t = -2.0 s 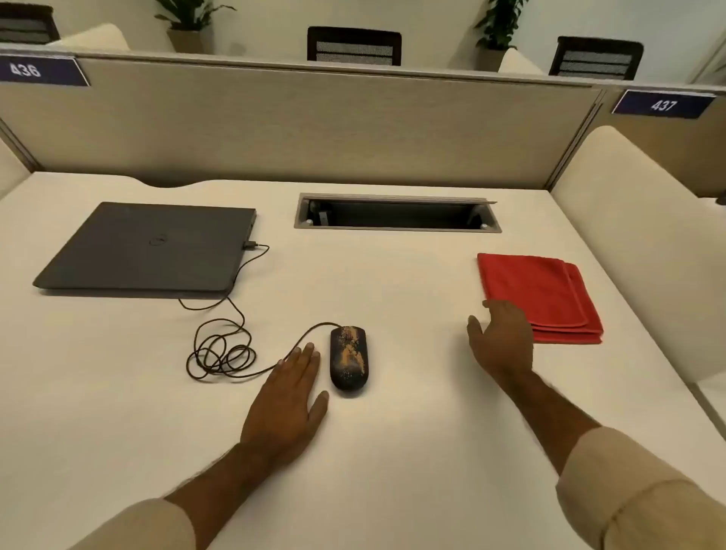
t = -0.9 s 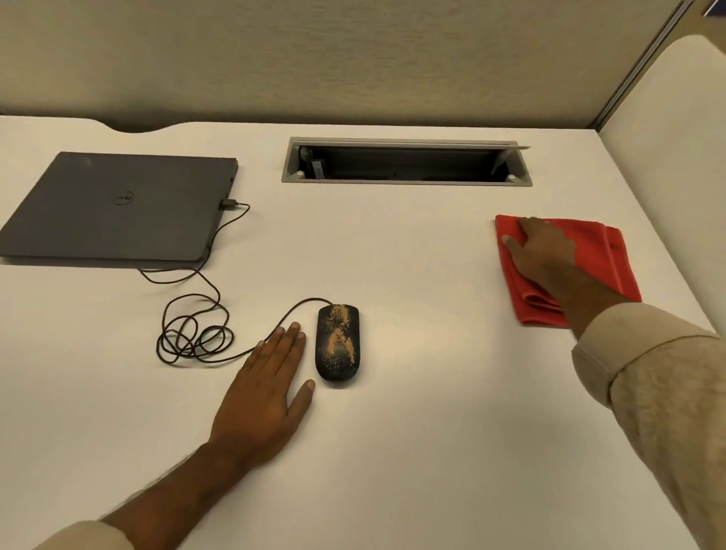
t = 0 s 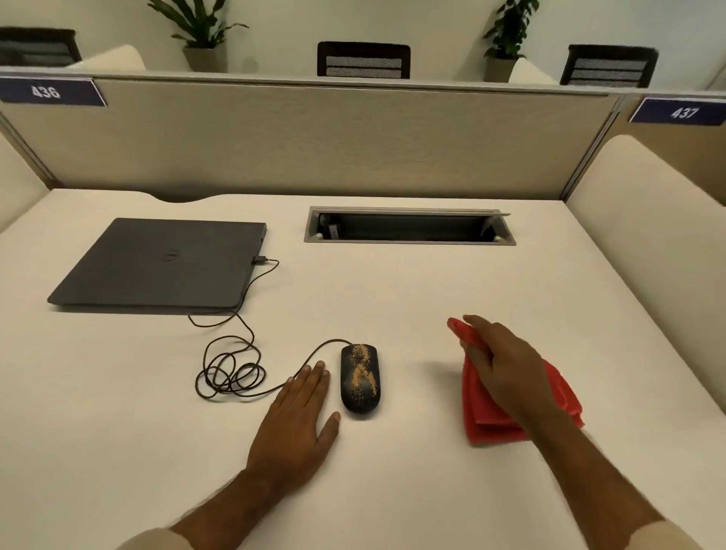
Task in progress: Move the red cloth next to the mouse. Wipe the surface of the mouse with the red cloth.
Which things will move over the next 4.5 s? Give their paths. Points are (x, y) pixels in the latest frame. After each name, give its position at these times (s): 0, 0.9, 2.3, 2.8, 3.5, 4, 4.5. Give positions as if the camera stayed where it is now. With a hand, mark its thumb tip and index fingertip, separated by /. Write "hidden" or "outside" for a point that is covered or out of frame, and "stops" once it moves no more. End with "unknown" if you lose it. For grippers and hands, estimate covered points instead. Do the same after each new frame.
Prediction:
red cloth: (516, 394) (491, 480) (474, 422) (455, 437) (461, 455) (450, 453) (447, 455)
left hand: (334, 413)/(325, 366) (344, 428)/(325, 365) (368, 416)/(346, 346) stops
right hand: (468, 343)/(467, 320) (416, 436)/(415, 419) (408, 371)/(401, 363) (390, 390)/(382, 376) (392, 400)/(388, 387) (383, 400)/(376, 386) (377, 401)/(371, 389)

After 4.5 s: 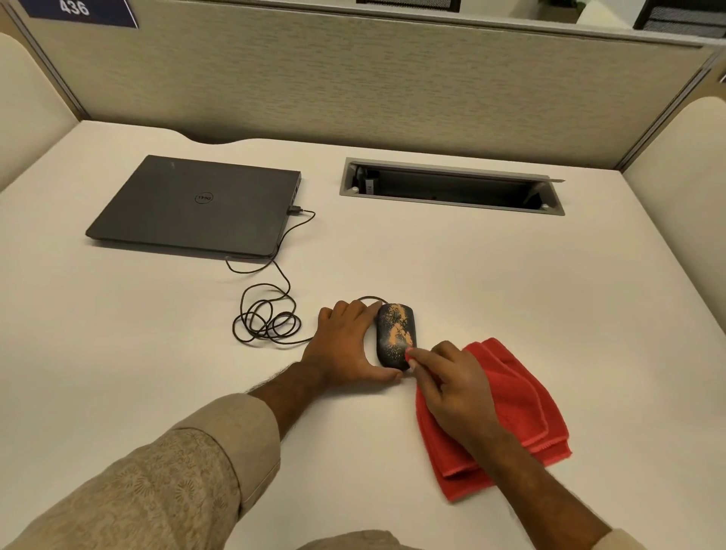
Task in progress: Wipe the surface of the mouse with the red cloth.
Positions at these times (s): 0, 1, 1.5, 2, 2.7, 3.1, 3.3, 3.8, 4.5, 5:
red cloth: (492, 417) (495, 408) (486, 404) (487, 399) (478, 391) (471, 398) (469, 402) (467, 395) (460, 389) (457, 385)
right hand: (417, 360)/(410, 348) (425, 349)/(415, 338) (420, 345)/(410, 335) (420, 337)/(412, 329) (412, 334)/(403, 327) (405, 347)/(397, 341) (403, 370)/(396, 365) (406, 363)/(398, 361) (398, 353)/(390, 351) (394, 343)/(386, 347)

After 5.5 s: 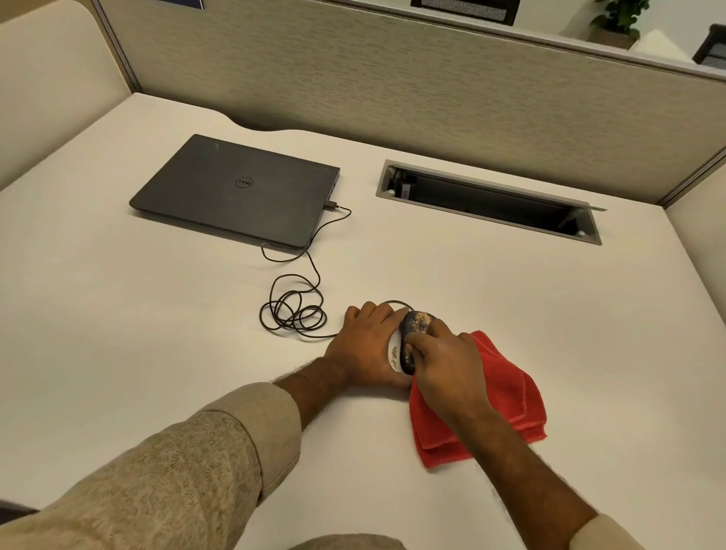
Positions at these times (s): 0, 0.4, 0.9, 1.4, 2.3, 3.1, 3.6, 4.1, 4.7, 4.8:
red cloth: (476, 398) (475, 388) (499, 398) (494, 390) (503, 374) (496, 356) (507, 365) (506, 376) (507, 384) (512, 388)
right hand: (419, 348)/(410, 354) (417, 333)/(409, 342) (451, 332)/(447, 324) (433, 336)/(423, 329) (441, 323)/(430, 317) (435, 306)/(425, 303) (447, 312)/(437, 310) (446, 321)/(436, 315) (452, 342)/(435, 323) (462, 350)/(438, 335)

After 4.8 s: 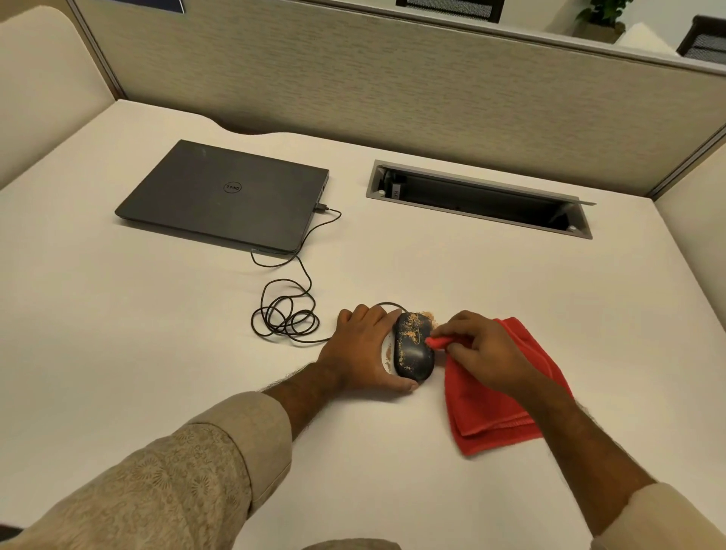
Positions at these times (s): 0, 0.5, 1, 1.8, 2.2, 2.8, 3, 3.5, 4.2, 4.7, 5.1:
red cloth: (506, 387) (499, 376) (498, 372) (499, 386) (504, 392) (512, 404) (507, 403) (515, 413) (471, 427) (465, 408) (462, 396)
right hand: (456, 349)/(431, 336) (447, 336)/(425, 328) (447, 325)/(426, 316) (445, 340)/(423, 329) (450, 346)/(428, 340) (450, 356)/(432, 348) (450, 356)/(432, 343) (454, 369)/(433, 358) (410, 370)/(398, 361) (408, 357)/(394, 353) (410, 342)/(400, 346)

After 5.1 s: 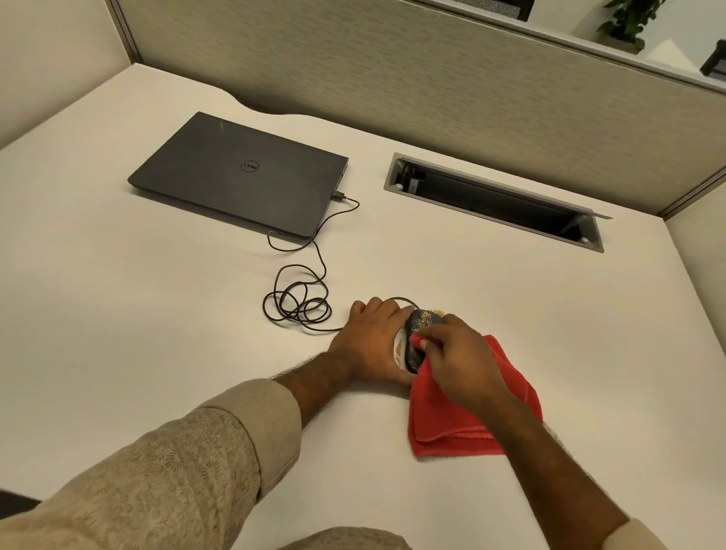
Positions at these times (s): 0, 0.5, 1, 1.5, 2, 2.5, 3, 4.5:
red cloth: (473, 397) (466, 382) (466, 383) (483, 381) (484, 360) (476, 358) (480, 354) (473, 376)
right hand: (424, 339)/(413, 342) (429, 323)/(416, 324) (423, 323)/(409, 323) (443, 320)/(435, 314) (435, 307)/(426, 307) (427, 305)/(418, 303) (428, 303)/(419, 303) (410, 341)/(400, 339)

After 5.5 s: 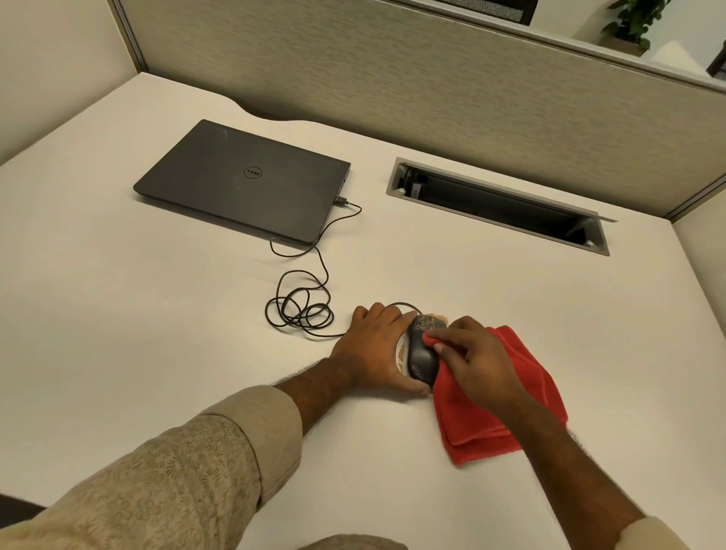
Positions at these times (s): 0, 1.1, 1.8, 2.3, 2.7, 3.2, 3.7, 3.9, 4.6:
red cloth: (498, 395) (506, 390) (512, 402) (515, 412) (520, 432) (517, 431) (512, 428) (512, 438) (515, 431)
left hand: (433, 390)/(414, 317) (428, 388)/(415, 317) (428, 389)/(415, 315) (429, 390)/(416, 317) (429, 390)/(417, 317) (428, 391)/(416, 317) (429, 390)/(418, 318) (436, 390)/(419, 318) (422, 340)/(415, 311)
right hand: (437, 344)/(425, 333) (450, 331)/(436, 319) (455, 346)/(437, 333) (458, 348)/(444, 331) (460, 375)/(443, 358) (458, 367)/(446, 350) (457, 358)/(444, 341) (449, 379)/(430, 364) (460, 363)/(449, 344)

